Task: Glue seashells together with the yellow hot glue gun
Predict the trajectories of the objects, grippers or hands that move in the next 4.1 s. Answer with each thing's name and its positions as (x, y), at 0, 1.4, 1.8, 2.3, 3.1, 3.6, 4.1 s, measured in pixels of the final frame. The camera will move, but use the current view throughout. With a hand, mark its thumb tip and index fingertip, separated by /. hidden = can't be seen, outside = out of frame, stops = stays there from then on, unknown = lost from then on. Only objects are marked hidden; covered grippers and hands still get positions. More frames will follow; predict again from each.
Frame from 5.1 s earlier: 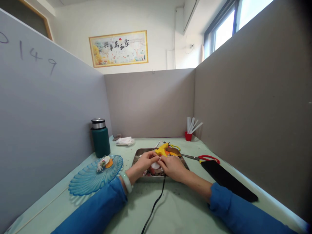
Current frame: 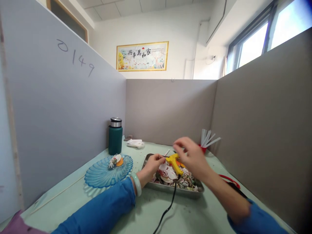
small seashell piece: (164, 159) (166, 163) stops
left hand: (167, 158)/(165, 160) (171, 161)/(167, 163) (170, 162)/(166, 164) (171, 165)/(167, 165) (171, 163)/(167, 165) (172, 165)/(168, 165) (171, 162)/(167, 165)
right hand: (175, 149)/(174, 146) (169, 165)/(168, 166) (169, 167)/(170, 169) stops

